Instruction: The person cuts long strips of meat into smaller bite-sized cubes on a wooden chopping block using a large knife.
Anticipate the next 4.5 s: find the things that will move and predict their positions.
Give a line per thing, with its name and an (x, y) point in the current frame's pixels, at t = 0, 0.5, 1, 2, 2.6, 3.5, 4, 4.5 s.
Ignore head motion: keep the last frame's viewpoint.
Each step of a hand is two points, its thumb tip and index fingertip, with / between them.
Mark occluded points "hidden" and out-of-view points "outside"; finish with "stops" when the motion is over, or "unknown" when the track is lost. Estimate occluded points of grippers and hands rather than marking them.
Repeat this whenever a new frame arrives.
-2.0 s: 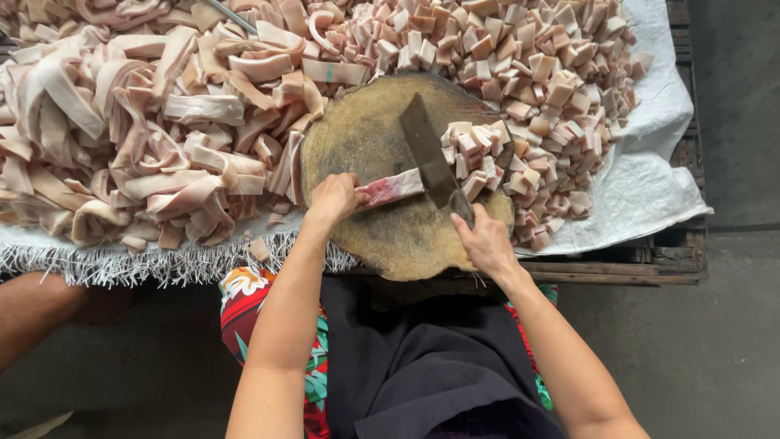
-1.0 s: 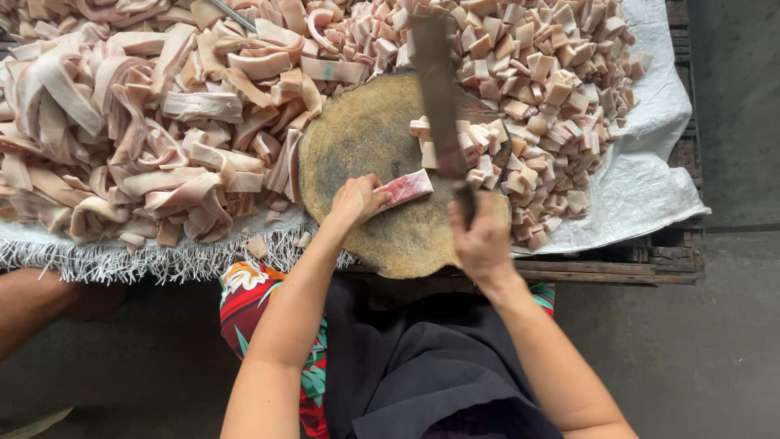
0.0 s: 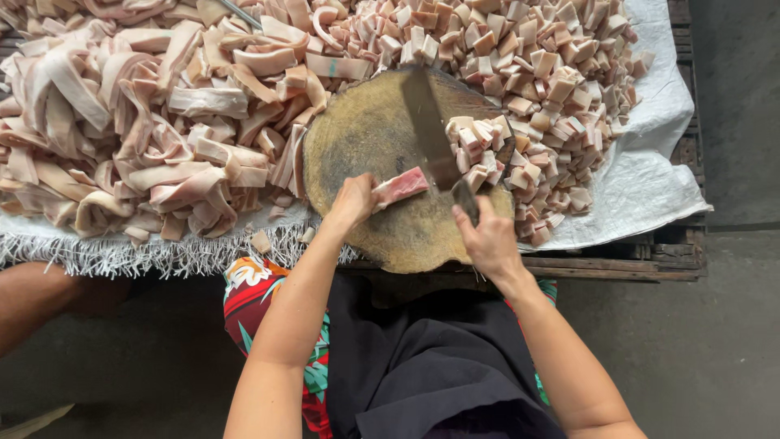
large cleaver: (435, 144) (429, 160) (419, 168) (432, 115) (424, 149) (445, 171) (445, 173) (452, 170)
left hand: (384, 197)/(374, 187) (383, 193)/(374, 189) (388, 192)/(377, 188) (390, 189)/(384, 187) (386, 184)/(386, 180) (283, 160)/(276, 150) (293, 158)/(275, 156) (266, 169)/(268, 171)
right hand: (456, 208)/(466, 210) (449, 218)/(463, 218) (434, 223)/(451, 219) (450, 208)/(463, 206) (443, 221)/(454, 219) (464, 230)/(480, 229) (462, 230)/(481, 227) (468, 230)/(487, 228)

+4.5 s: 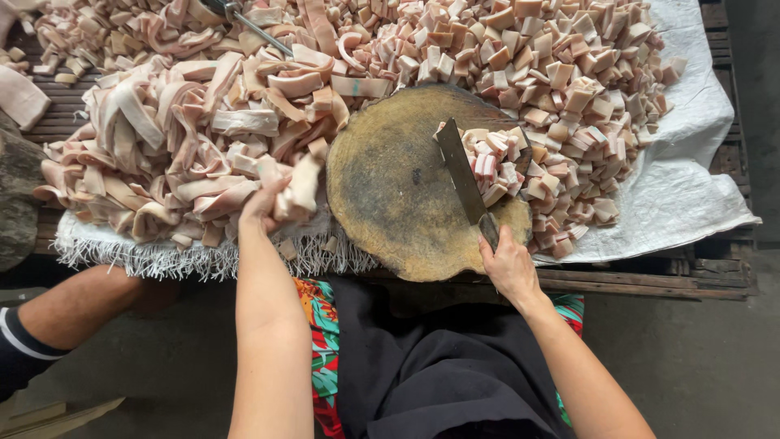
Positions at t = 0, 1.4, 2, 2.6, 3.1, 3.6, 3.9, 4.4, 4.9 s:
large cleaver: (464, 179) (473, 196) (531, 96) (510, 177) (489, 172) (474, 171) (503, 133) (475, 164) (454, 169)
small heap of meat cubes: (494, 161) (494, 161) (563, 95) hidden hidden hidden hidden hidden hidden
thin pale meat strip: hidden hidden hidden (447, 169) (442, 194) (448, 195) (445, 193) (439, 199) (439, 195)
pale fatty meat strip: hidden (397, 188) (378, 173) (371, 174) stops
long pinkish-white meat strip: (300, 189) (366, 156) (362, 141) (356, 162) stops
wide cream meat strip: hidden (353, 151) (353, 131) (350, 150) stops
left hand: (287, 179)/(289, 181) (378, 206)/(380, 186) (356, 186)/(346, 172) (431, 187)/(439, 167) (415, 199)/(410, 193) (418, 197)/(414, 194) (423, 196)/(418, 195) stops
right hand: (480, 238)/(499, 237) (506, 240)/(523, 236) (551, 147)/(568, 152) (517, 235)/(531, 235) (504, 235)/(515, 232) (485, 230)/(504, 227) (510, 212)/(519, 204) (491, 222)/(503, 225) (472, 226)/(488, 229)

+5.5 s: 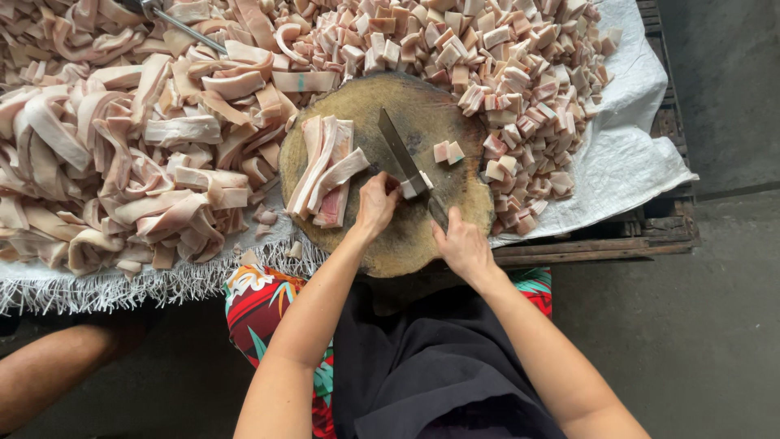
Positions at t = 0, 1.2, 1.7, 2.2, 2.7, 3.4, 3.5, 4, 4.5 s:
large cleaver: (409, 167) (454, 165) (450, 123) (432, 149) (418, 161) (477, 100) (448, 106) (444, 110) (421, 147)
pale fatty meat strip: (338, 174) (404, 182) (403, 174) (397, 184) stops
left hand: (398, 189)/(394, 183) (392, 188)/(378, 186) (373, 179)/(369, 176) (375, 186)/(371, 183) (379, 185)/(375, 180) (382, 187)/(377, 183) (382, 187)/(376, 183) (386, 186)/(381, 181) (390, 187)/(388, 183)
right hand: (430, 220)/(451, 216) (469, 223)/(483, 223) (468, 200)/(479, 200) (456, 205)/(470, 205) (440, 219)/(456, 218) (484, 195)/(493, 200) (462, 201)/(474, 201) (461, 197)/(473, 195) (446, 210)/(457, 211)

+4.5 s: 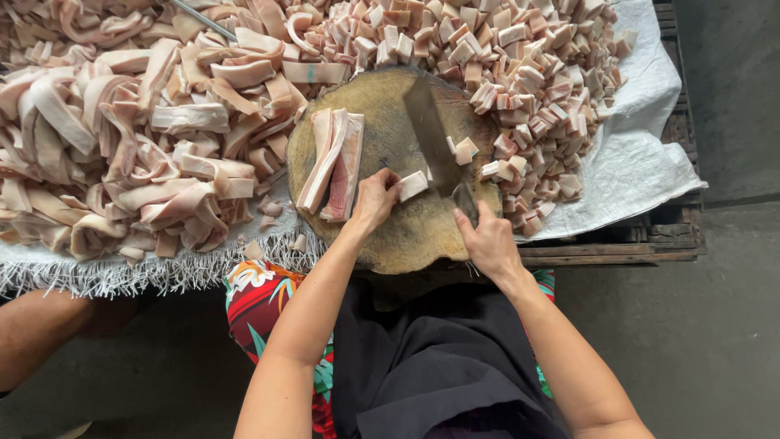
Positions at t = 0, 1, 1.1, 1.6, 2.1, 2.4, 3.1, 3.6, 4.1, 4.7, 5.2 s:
large cleaver: (434, 146) (418, 193) (419, 206) (470, 166) (472, 165) (472, 164) (465, 116) (447, 149) (431, 167) (432, 160) (463, 94)
long pinkish-white meat strip: (328, 159) (334, 149) (336, 145) (338, 144) (406, 171) (411, 181) (409, 186) (404, 190) (402, 194) (407, 186) (404, 188)
left hand: (400, 186)/(397, 181) (327, 158)/(323, 147) (336, 168)/(330, 157) (336, 164)/(327, 166) (389, 192)/(389, 182) (384, 198)/(366, 184) (372, 197)/(367, 186) (371, 196)/(368, 188) (372, 196)/(368, 189) (381, 191)/(376, 187) (384, 186)/(377, 183)
right hand: (456, 211)/(467, 212) (449, 251)/(461, 248) (450, 260)/(462, 251) (483, 225)/(495, 232) (481, 223)/(494, 231) (480, 223)/(494, 227) (482, 205)/(494, 201) (469, 209)/(483, 207) (449, 223)/(468, 217) (448, 217)/(467, 213) (471, 200)/(484, 192)

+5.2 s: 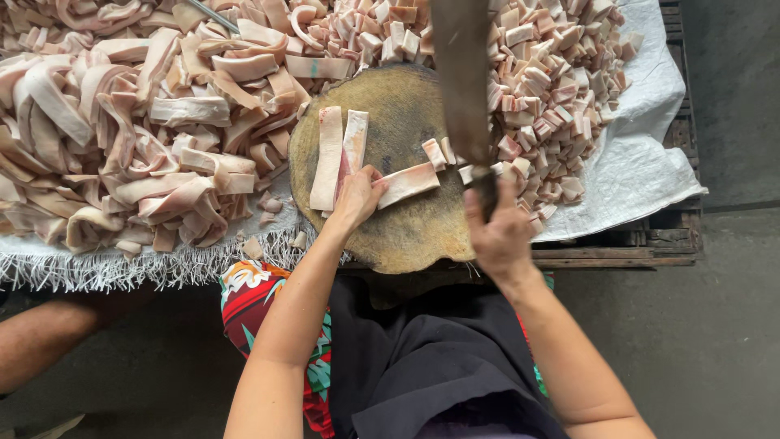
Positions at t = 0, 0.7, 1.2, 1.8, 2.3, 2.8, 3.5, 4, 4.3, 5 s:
large cleaver: (468, 91) (459, 99) (475, 105) (438, 122) (423, 160) (414, 168) (412, 177) (450, 156) (450, 155) (463, 142)
wide cream meat strip: (328, 157) (328, 157) (328, 157) (328, 157) (328, 157) (328, 157) (325, 148) (308, 159) (376, 150) (394, 182)
left hand: (385, 183)/(378, 179) (392, 181)/(384, 179) (395, 179)/(391, 174) (399, 178)/(394, 174) (401, 179)/(394, 176) (400, 179)/(397, 170) (338, 169)/(343, 149) (306, 166)/(308, 134) (361, 173)/(366, 128) (349, 182)/(347, 179)
right hand: (474, 197)/(486, 190) (464, 202)/(475, 199) (482, 192)/(489, 191) (459, 204)/(471, 205) (444, 220)/(457, 218) (431, 226)/(448, 219) (435, 238)/(447, 241) (467, 215)/(481, 213) (466, 215)/(481, 211) (482, 196)/(498, 196)

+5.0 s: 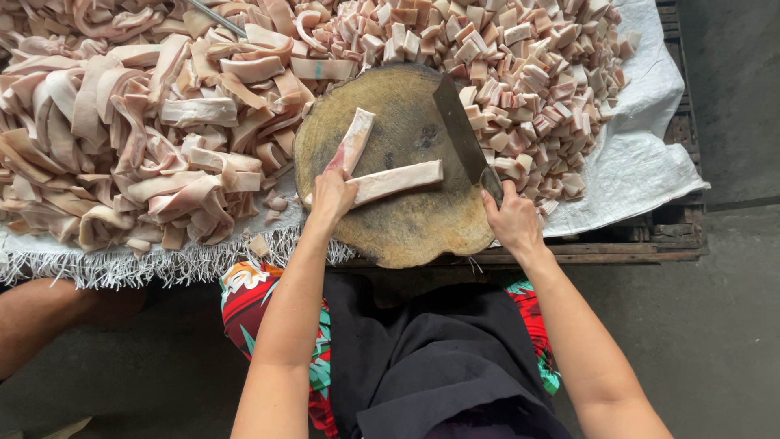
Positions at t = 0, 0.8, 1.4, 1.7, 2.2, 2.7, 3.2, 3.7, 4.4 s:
large cleaver: (463, 140) (442, 146) (433, 158) (469, 135) (432, 157) (489, 90) (468, 99) (440, 157) (432, 152)
wide cream meat strip: (394, 180) (402, 184) (406, 182) (402, 185) (403, 186) (411, 182) (409, 184) (406, 188) (414, 182)
left hand: (350, 183)/(349, 180) (367, 189)/(360, 184) (367, 189)/(363, 183) (372, 186)/(367, 183) (377, 187)/(371, 183) (387, 180)/(384, 179) (391, 181)/(386, 179) (395, 182)/(387, 178) (406, 177)/(400, 173)
right hand: (483, 194)/(499, 194) (462, 201)/(481, 200) (447, 216)/(466, 207) (482, 199)/(491, 202) (449, 219)/(465, 213) (482, 192)/(490, 189) (478, 193)/(487, 195) (462, 208)/(474, 211) (454, 213)/(464, 218)

